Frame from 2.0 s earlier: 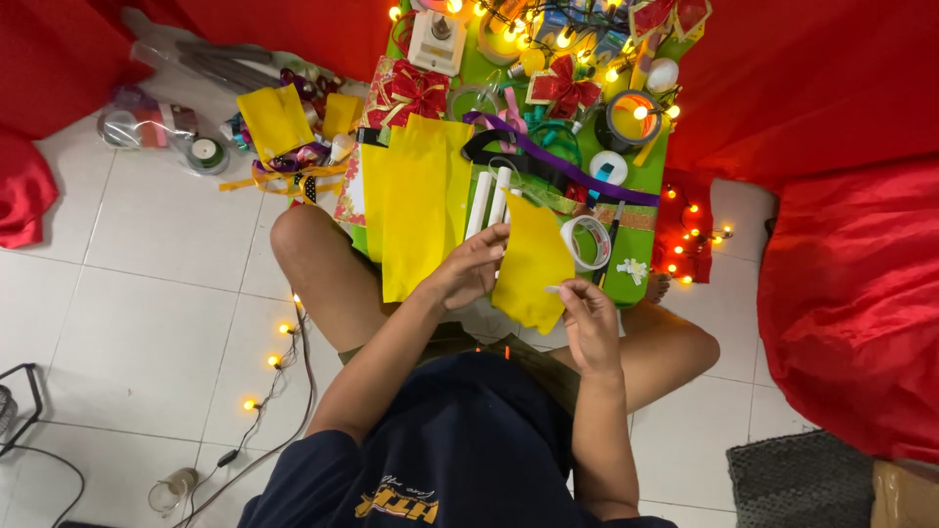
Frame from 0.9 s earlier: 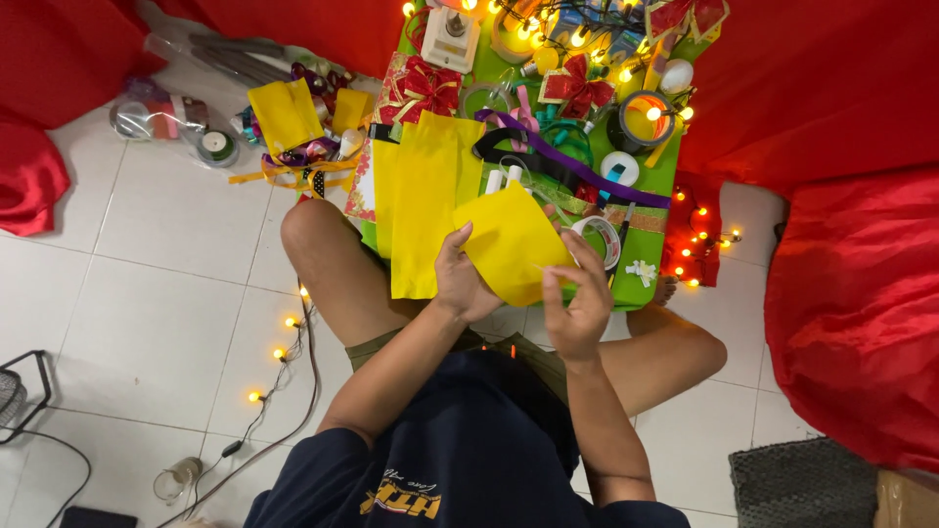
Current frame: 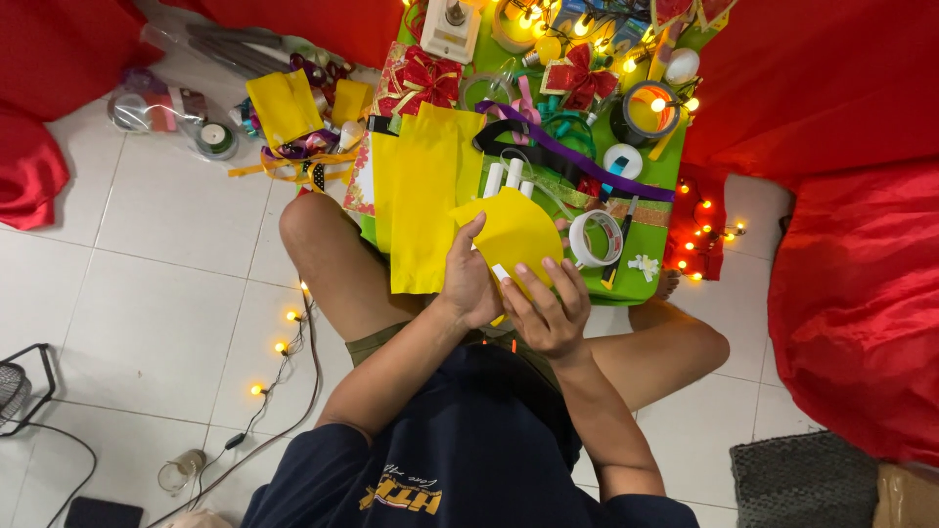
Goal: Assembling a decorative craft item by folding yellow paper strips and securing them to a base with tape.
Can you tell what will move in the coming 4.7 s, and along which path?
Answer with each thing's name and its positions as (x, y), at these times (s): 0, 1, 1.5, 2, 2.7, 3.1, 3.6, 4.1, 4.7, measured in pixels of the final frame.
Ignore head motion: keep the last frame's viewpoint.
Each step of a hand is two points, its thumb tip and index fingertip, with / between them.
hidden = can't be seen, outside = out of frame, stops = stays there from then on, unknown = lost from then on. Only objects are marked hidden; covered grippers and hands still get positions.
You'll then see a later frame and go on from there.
yellow paper strip: (516, 238) (514, 234) (515, 234) (517, 234) (514, 237) (510, 238) (503, 245) (519, 261) (544, 252)
small white tape piece: (500, 271) (494, 272) (495, 273) (495, 273) (492, 272) (490, 272) (491, 282) (492, 290) hidden
left hand: (476, 202)/(540, 216) (475, 208)/(535, 220) (475, 209)/(532, 221) (478, 210)/(533, 223) (474, 201)/(535, 215) (472, 203)/(533, 215) (461, 188)/(526, 225) (511, 215)/(504, 228) (523, 289)/(510, 281)
right hand: (500, 279)/(502, 282) (498, 283)/(495, 280) (498, 284)/(495, 279) (497, 285)/(495, 279) (484, 317)/(494, 276) (489, 323)/(487, 276) (476, 338)/(497, 266) (537, 276)/(541, 261) (570, 251)/(567, 233)

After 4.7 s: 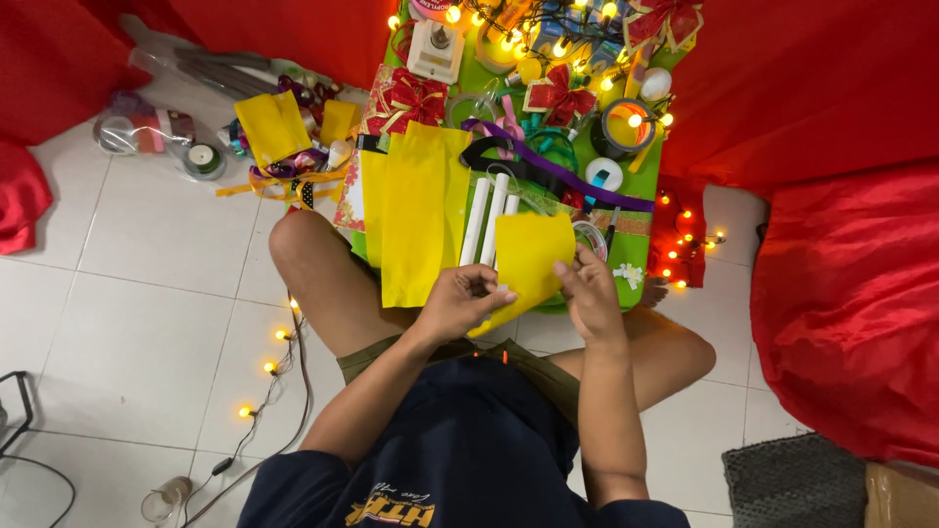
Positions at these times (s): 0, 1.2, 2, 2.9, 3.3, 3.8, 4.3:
yellow paper strip: (531, 264) (533, 249) (537, 252) (563, 253) (566, 253) (564, 256) (527, 302)
small white tape piece: hidden hidden (502, 291) (518, 277) (524, 274) (519, 279) (523, 282)
left hand: (512, 300)/(499, 294) (510, 293)/(496, 287) (511, 283)/(502, 293) (521, 287)/(514, 294) (515, 291)/(516, 280) (515, 290)/(512, 290) (514, 302)/(515, 293)
right hand: (557, 262)/(554, 245) (551, 244)/(555, 237) (555, 247)/(560, 240) (581, 253)/(591, 244) (589, 253)/(599, 245) (585, 257)/(597, 250) (560, 284)/(576, 261)

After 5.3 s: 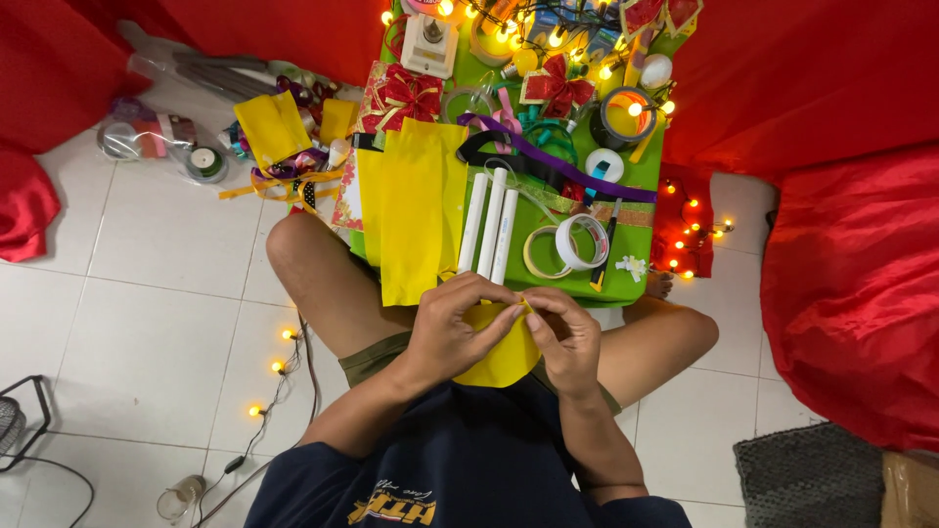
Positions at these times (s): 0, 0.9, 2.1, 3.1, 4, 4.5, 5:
yellow paper strip: (502, 349) (502, 347) (465, 317) (463, 313) (556, 315) (621, 319) (617, 321)
small white tape piece: (522, 301) (523, 300) (657, 227) hidden hidden hidden hidden
left hand: (514, 308)/(517, 305) (513, 308)/(519, 303) (444, 294)/(442, 294) (452, 282)/(449, 278) (457, 270)/(455, 261) (472, 233)/(467, 219) (485, 230)/(488, 212)
right hand: (530, 317)/(525, 302) (535, 308)/(528, 301) (665, 229)/(667, 230) (576, 282)/(563, 276) (621, 298)/(587, 284) (682, 320)/(663, 288) (679, 317)/(661, 287)

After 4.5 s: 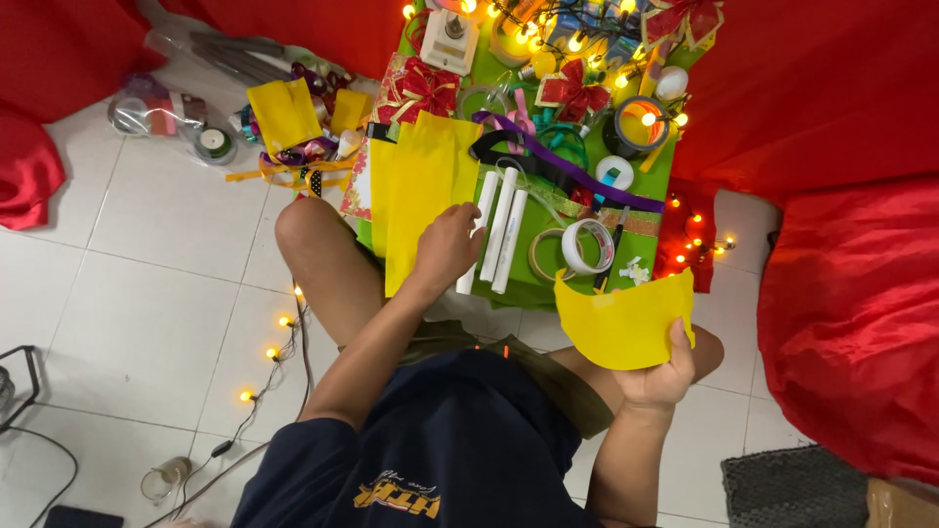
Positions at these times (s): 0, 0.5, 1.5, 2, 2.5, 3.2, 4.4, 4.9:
yellow paper strip: (622, 324) (618, 325) (605, 317) (600, 281) (546, 315) (436, 223) (417, 206) (417, 206)
white tube: (499, 224) (502, 205) (453, 317) (480, 301) (438, 267) (354, 236) (389, 178) (393, 178)
left hand: (480, 230)/(476, 217) (492, 229)/(495, 211) (458, 315)/(478, 281) (477, 293)/(503, 266) (466, 312)/(448, 279) (384, 254)/(370, 229) (388, 193)/(399, 157) (367, 202)/(371, 181)
right hand: (681, 327)/(664, 296) (679, 324)/(663, 294) (665, 312)/(648, 287) (630, 296)/(623, 265) (594, 292)/(574, 267) (475, 184)/(479, 172) (430, 152)/(422, 140) (435, 158)/(430, 148)

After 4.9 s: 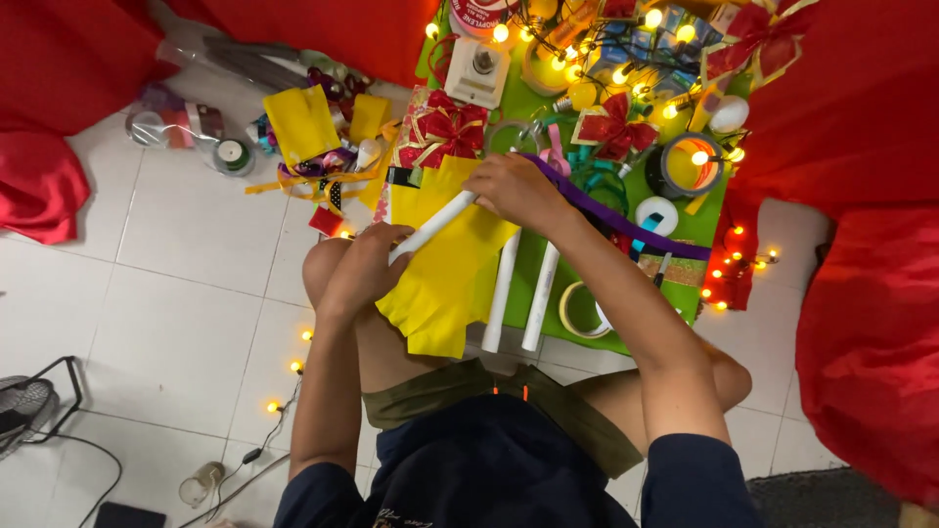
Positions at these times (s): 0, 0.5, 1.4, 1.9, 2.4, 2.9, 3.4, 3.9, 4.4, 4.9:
right hand: (479, 200)/(473, 190) (480, 198)/(471, 190) (485, 198)/(481, 190) (484, 194)/(482, 187) (485, 190)/(480, 183) (486, 190)/(480, 181) (489, 178)/(487, 179) (478, 203)/(467, 188) stops

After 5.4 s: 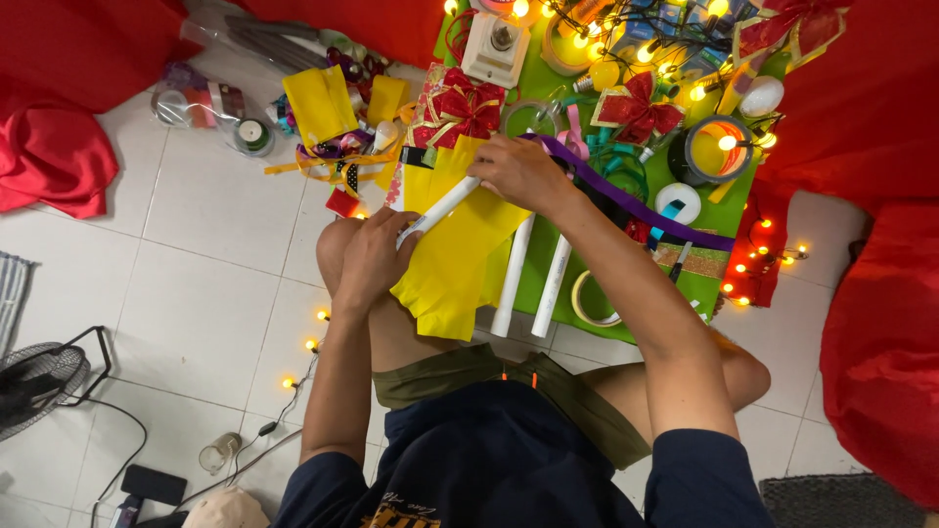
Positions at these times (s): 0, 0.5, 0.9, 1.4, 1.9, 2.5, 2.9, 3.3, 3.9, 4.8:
yellow paper strip: (462, 232) (462, 232) (462, 232) (462, 232) (462, 232) (462, 232) (462, 232) (459, 259) (511, 281) (518, 224)
white tube: (439, 211) (438, 211) (437, 211) (438, 212) (444, 213) (448, 223) (445, 228) (454, 259) (493, 299) (498, 244)
left hand: (415, 235)/(415, 218) (414, 234)/(415, 219) (415, 233)/(414, 220) (420, 236)/(416, 221) (419, 240)/(420, 231) (429, 245)/(433, 245) (435, 247)/(437, 249) (448, 240)/(451, 222) (507, 277)/(500, 259) (496, 258)/(490, 224)
right hand: (485, 180)/(479, 173) (484, 183)/(476, 173) (475, 188)/(475, 176) (473, 185)/(474, 182) (477, 195)/(476, 190) (484, 197)/(481, 192) (473, 200)/(468, 200) (485, 219)/(481, 211) (549, 260)/(536, 255) (668, 312)/(626, 273)

